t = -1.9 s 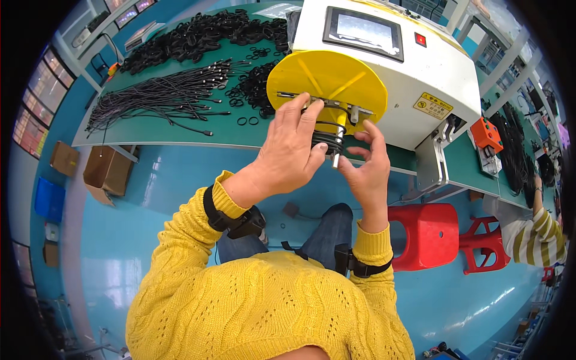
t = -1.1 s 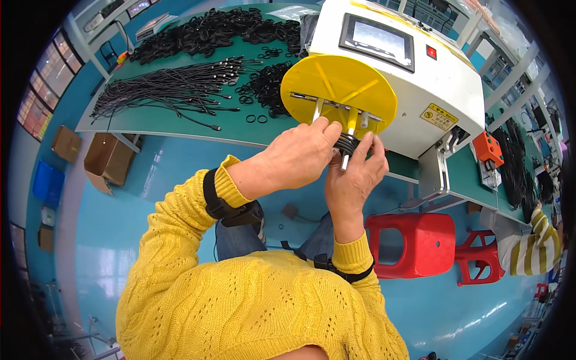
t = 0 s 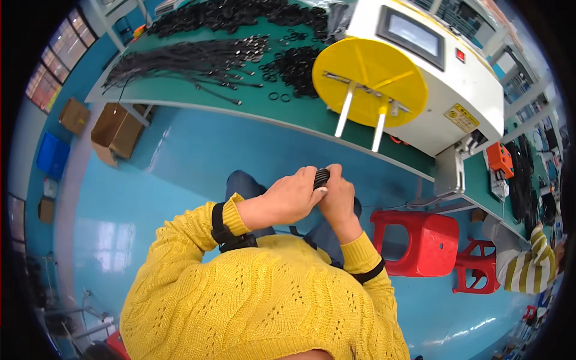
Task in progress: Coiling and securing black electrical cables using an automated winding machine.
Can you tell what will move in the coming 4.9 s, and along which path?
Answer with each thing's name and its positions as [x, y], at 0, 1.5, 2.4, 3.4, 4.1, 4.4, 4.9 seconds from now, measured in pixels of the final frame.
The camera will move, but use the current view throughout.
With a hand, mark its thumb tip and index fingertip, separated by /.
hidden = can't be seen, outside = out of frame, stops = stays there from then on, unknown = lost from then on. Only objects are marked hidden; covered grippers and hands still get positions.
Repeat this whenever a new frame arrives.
black cable: [320, 178] [268, 175] [277, 163] [286, 178] [280, 179] [286, 189] [284, 191]
small black elastic band: [285, 97] [285, 97] [297, 178] [311, 176] [306, 181] hidden hidden
left hand: [321, 193]/[313, 181] [276, 185]/[274, 186] [287, 167]/[287, 167] [298, 191]/[295, 189] [282, 163]/[296, 173] [292, 166]/[307, 179] [290, 170]/[300, 183]
right hand: [323, 180]/[330, 170] [283, 170]/[278, 162] [299, 178]/[298, 181] [309, 184]/[304, 176] [293, 198]/[307, 177] [281, 203]/[289, 163] [278, 203]/[289, 172]

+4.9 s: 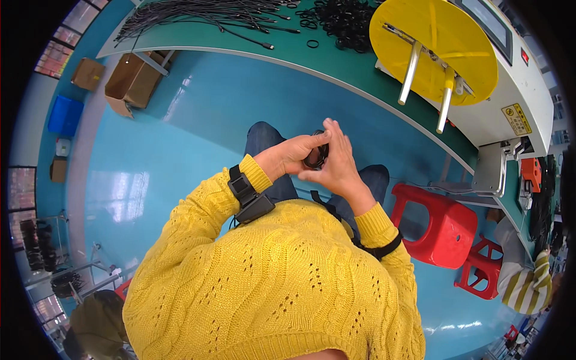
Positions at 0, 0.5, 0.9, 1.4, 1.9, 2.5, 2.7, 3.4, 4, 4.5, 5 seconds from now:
black cable: [316, 152] [314, 138] [317, 130] [312, 130] [317, 148] [289, 156] outside hidden hidden hidden hidden
black cable: hidden hidden hidden hidden hidden hidden hidden [234, 37] [252, 101] [233, 76] [227, 70]
left hand: [327, 129]/[335, 145] [317, 112]/[330, 134] [331, 138]/[329, 142] [333, 142]/[324, 146] [328, 170]/[325, 163] [290, 176]/[277, 176] [252, 3]/[248, 1] [275, 64]/[278, 59] [368, 168]/[362, 165] [418, 120]/[419, 114] [410, 60]/[414, 55]
right hand: [307, 165]/[325, 130] [328, 155]/[323, 137] [343, 145]/[338, 129] [344, 115]/[334, 122] [310, 133]/[323, 137] [328, 160]/[331, 169] [335, 177]/[338, 180] [346, 161]/[345, 161] [414, 194]/[422, 180] [461, 143]/[469, 132] [444, 102]/[451, 101]

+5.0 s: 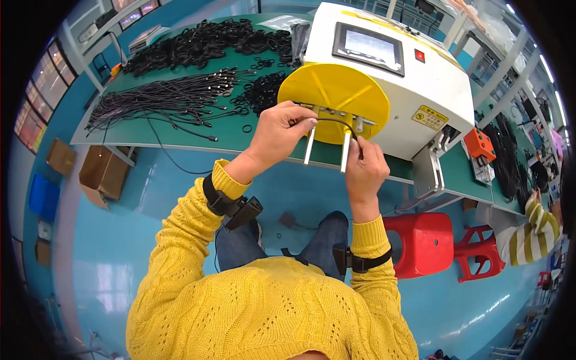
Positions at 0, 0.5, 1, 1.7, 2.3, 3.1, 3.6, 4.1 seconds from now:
black cable: [184, 170] [181, 168] [313, 122] [326, 143] [330, 151] [335, 150] [337, 151] [339, 154]
left hand: [313, 123]/[315, 117] [312, 119]/[314, 115] [299, 128]/[301, 117] [304, 155]/[308, 135] [318, 153]/[312, 122] [323, 153]/[323, 134] [328, 157]/[326, 139] [330, 158]/[324, 149]
right hand: [354, 142]/[359, 139] [356, 150]/[358, 151] [338, 198]/[339, 199] [335, 206]/[336, 207] [334, 161]/[342, 157] [325, 163]/[349, 136] [332, 158]/[351, 141] [333, 156]/[348, 146]

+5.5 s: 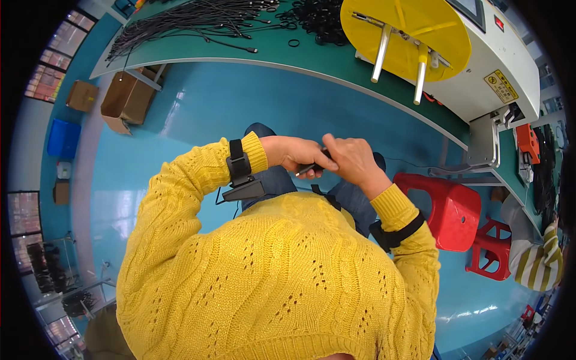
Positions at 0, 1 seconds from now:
left hand: [338, 167]/[326, 172] [326, 170]/[319, 179]
right hand: [333, 156]/[335, 146] [321, 161]/[320, 156]

